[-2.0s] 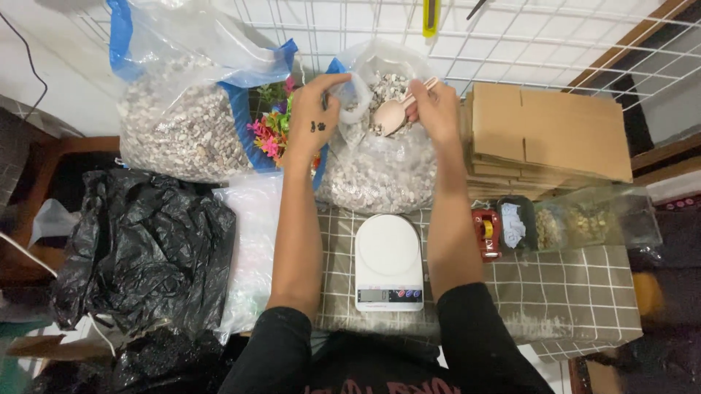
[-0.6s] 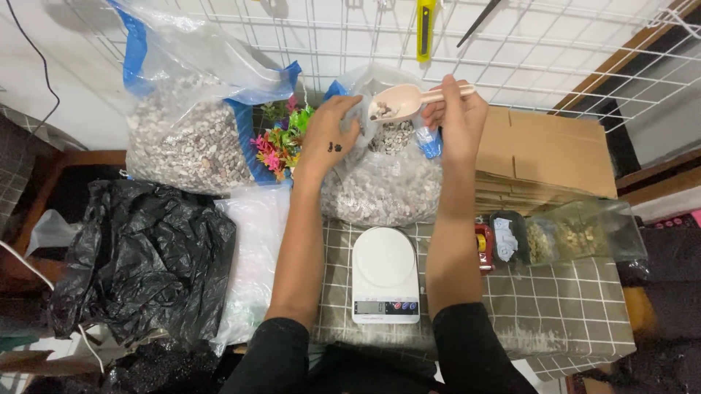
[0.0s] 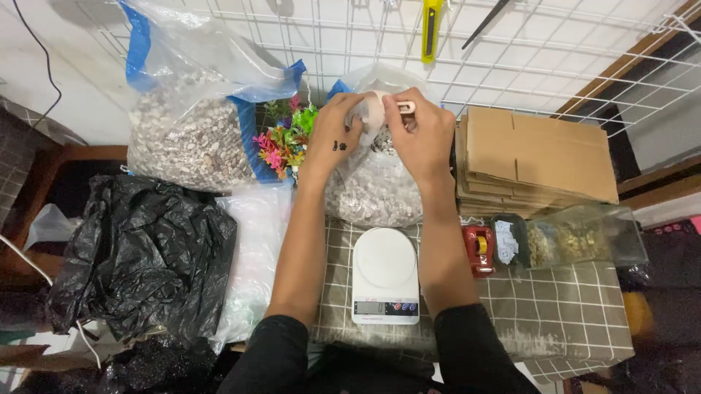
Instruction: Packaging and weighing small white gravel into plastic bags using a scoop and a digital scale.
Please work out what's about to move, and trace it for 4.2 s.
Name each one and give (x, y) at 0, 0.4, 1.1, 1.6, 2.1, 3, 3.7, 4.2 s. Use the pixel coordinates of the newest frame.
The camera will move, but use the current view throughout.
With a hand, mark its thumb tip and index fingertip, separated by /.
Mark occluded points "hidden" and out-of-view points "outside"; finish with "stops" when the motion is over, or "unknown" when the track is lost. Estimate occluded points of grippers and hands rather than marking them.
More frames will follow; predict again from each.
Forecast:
pale pink plastic scoop: (386, 107) (416, 123) (397, 128) (430, 107) (410, 102) (425, 112) (418, 126) (398, 131)
left hand: (356, 117)/(367, 95) (338, 120)/(356, 98) (343, 115)/(353, 103) (353, 119)/(364, 103) (361, 119)/(376, 104) (331, 115)/(348, 99) (336, 116)/(353, 102) (339, 116)/(350, 101)
right hand: (386, 98)/(390, 109) (436, 88)/(443, 116) (417, 105)/(406, 127) (466, 88)/(449, 103) (443, 79)/(431, 100) (434, 92)/(436, 108) (434, 93)/(438, 120) (417, 103)/(404, 130)

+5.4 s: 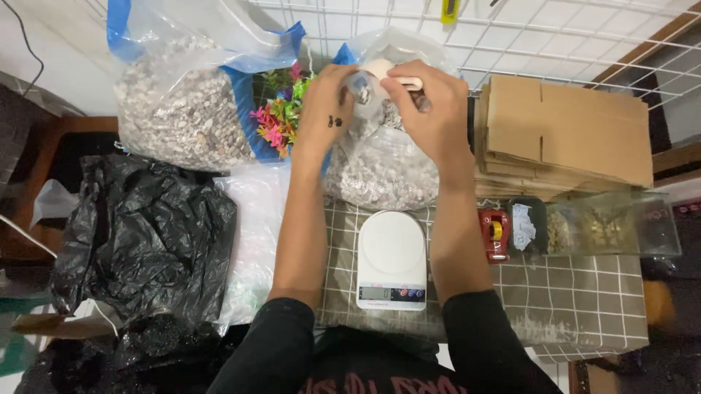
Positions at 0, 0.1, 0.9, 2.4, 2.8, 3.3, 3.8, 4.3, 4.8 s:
pale pink plastic scoop: (388, 76) (393, 65) (436, 66) (397, 103) (419, 95) (401, 92) (409, 112) (394, 102) (377, 127)
small clear plastic bag: (365, 103) (365, 103) (376, 118) (366, 119) (379, 113) (359, 105) (342, 106) (346, 121) (347, 119)
left hand: (343, 95)/(361, 68) (341, 98)/(359, 71) (356, 101)/(366, 112) (359, 108)/(363, 105) (371, 102)/(388, 95) (352, 89)/(368, 82) (383, 144)/(371, 120) (373, 121)/(364, 127) (374, 119)/(364, 127)
right hand: (385, 79)/(389, 81) (401, 70)/(398, 68) (442, 68)/(437, 75) (403, 118)/(397, 104) (435, 93)/(426, 89) (417, 63)/(403, 81) (415, 65)/(417, 74) (399, 68)/(399, 81) (369, 90)/(373, 92)

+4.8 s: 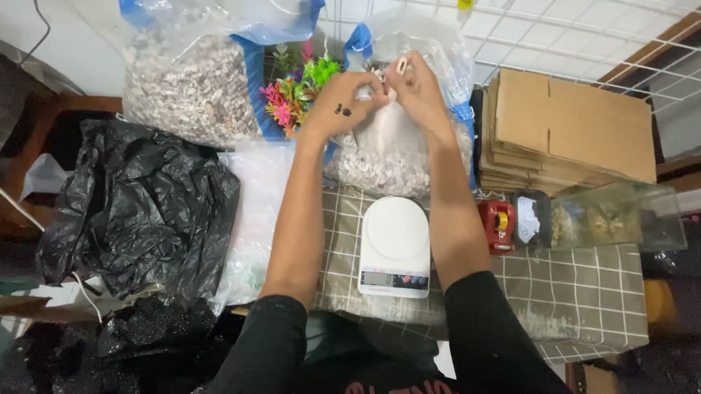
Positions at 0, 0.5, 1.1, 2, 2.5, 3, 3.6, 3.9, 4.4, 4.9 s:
pale pink plastic scoop: (391, 107) (388, 115) (391, 115) (429, 73) (407, 98) (438, 80) (457, 107) (455, 105) (453, 101) (446, 115)
small clear plastic bag: (363, 96) (359, 99) (353, 101) (363, 92) (366, 101) (358, 73) (374, 104) (374, 109) (376, 114) (389, 113)
large clear bag of white gravel: (394, 138) (397, 137) (398, 139) (400, 135) (395, 139) (411, 143) stops
left hand: (389, 98)/(379, 105) (385, 101)/(383, 112) (381, 100)/(385, 105) (388, 114)/(387, 107) (381, 105)/(382, 111) (373, 49)/(369, 44) (377, 70)/(381, 68) (375, 67)/(386, 72) (384, 86)/(367, 86) (398, 72)/(406, 64)
right hand: (386, 68)/(389, 71) (383, 83)/(387, 84) (380, 90)/(373, 88) (428, 72)/(415, 56) (404, 69)/(404, 71) (451, 43)/(453, 45) (471, 86)/(469, 96) (475, 93)/(470, 86) (465, 97)/(470, 107) (457, 72)/(471, 77)

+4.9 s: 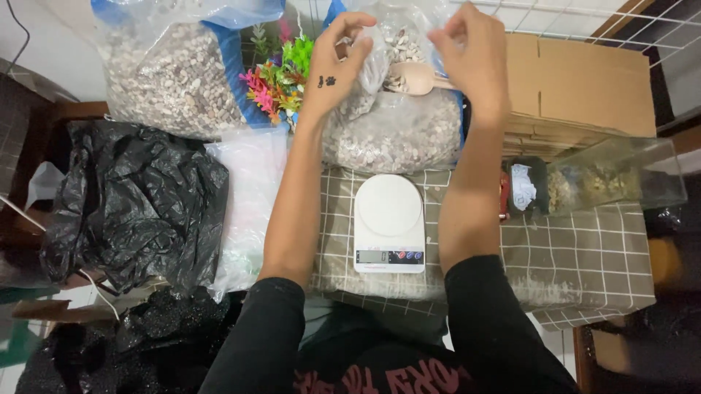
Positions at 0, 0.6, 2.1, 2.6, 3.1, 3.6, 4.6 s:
pale pink plastic scoop: (425, 80) (424, 78) (397, 29) (422, 13) (437, 36) (424, 56) (416, 74)
left hand: (367, 37)/(374, 27) (366, 71)/(380, 56) (363, 29)/(370, 7) (358, 31)/(361, 25) (339, 67)/(352, 19) (352, 53)/(353, 38) (352, 35)/(347, 28)
right hand: (432, 32)/(447, 37) (433, 61)/(457, 57) (400, 38)/(414, 23) (432, 15)/(447, 11) (444, 30)/(458, 27) (441, 55)/(438, 47) (422, 81)/(433, 71)

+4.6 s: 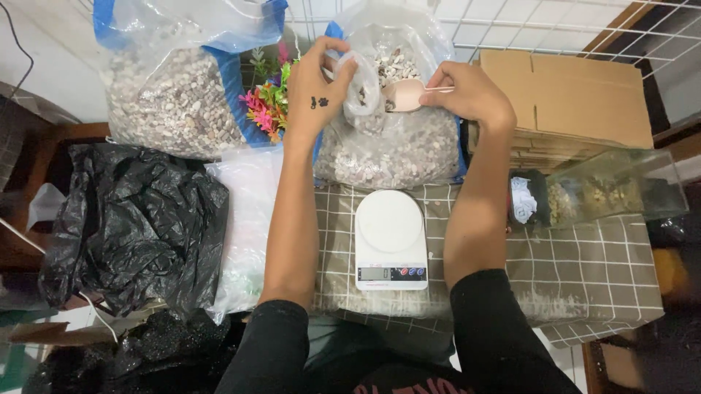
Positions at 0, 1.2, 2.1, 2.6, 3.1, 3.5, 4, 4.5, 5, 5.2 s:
pale pink plastic scoop: (415, 94) (401, 68) (387, 51) (423, 36) (416, 71) (416, 87) (410, 77) (453, 37) (392, 43) (410, 38)
left hand: (352, 60)/(347, 53) (366, 64)/(378, 50) (359, 64)/(379, 47) (346, 67)/(364, 57) (319, 72)/(339, 67) (319, 72)/(342, 60) (343, 66)/(357, 55) (358, 60)/(359, 57) (347, 55)/(355, 37) (358, 64)/(342, 59)
right hand: (421, 101)/(432, 91) (407, 71)/(422, 63) (387, 50)/(405, 28) (431, 29)/(453, 8) (433, 57)/(444, 46) (435, 74)/(441, 67) (431, 63)/(435, 60) (484, 25)/(497, 21) (402, 42)/(411, 35) (419, 33)/(430, 23)

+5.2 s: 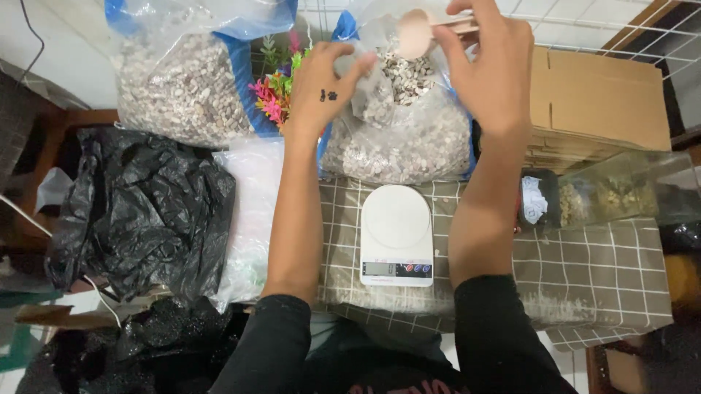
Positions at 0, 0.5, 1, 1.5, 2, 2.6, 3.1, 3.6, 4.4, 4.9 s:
pale pink plastic scoop: (427, 31) (487, 66) (471, 149) (445, 154) (443, 151) (445, 149) (448, 149) (453, 145) (539, 233) (488, 252)
small clear plastic bag: (371, 92) (375, 103) (370, 165) (392, 233) (410, 257) (414, 264) (414, 264) (414, 264) (448, 249) (450, 263)
left hand: (372, 57)/(355, 51) (383, 72)/(371, 67) (378, 121)/(370, 117) (390, 208)/(392, 200) (369, 235)/(370, 207) (361, 228)/(370, 209) (371, 235)/(382, 225) (378, 243)/(391, 216) (475, 244)/(458, 207) (453, 239)/(472, 229)
right hand: (438, 26)/(450, 16) (493, 65)/(498, 62) (471, 171)/(484, 157) (453, 174)/(458, 158) (453, 173)/(455, 158) (453, 177)/(454, 162) (468, 174)/(454, 164) (465, 170)/(469, 156) (579, 250)/(584, 241) (508, 248)/(512, 249)

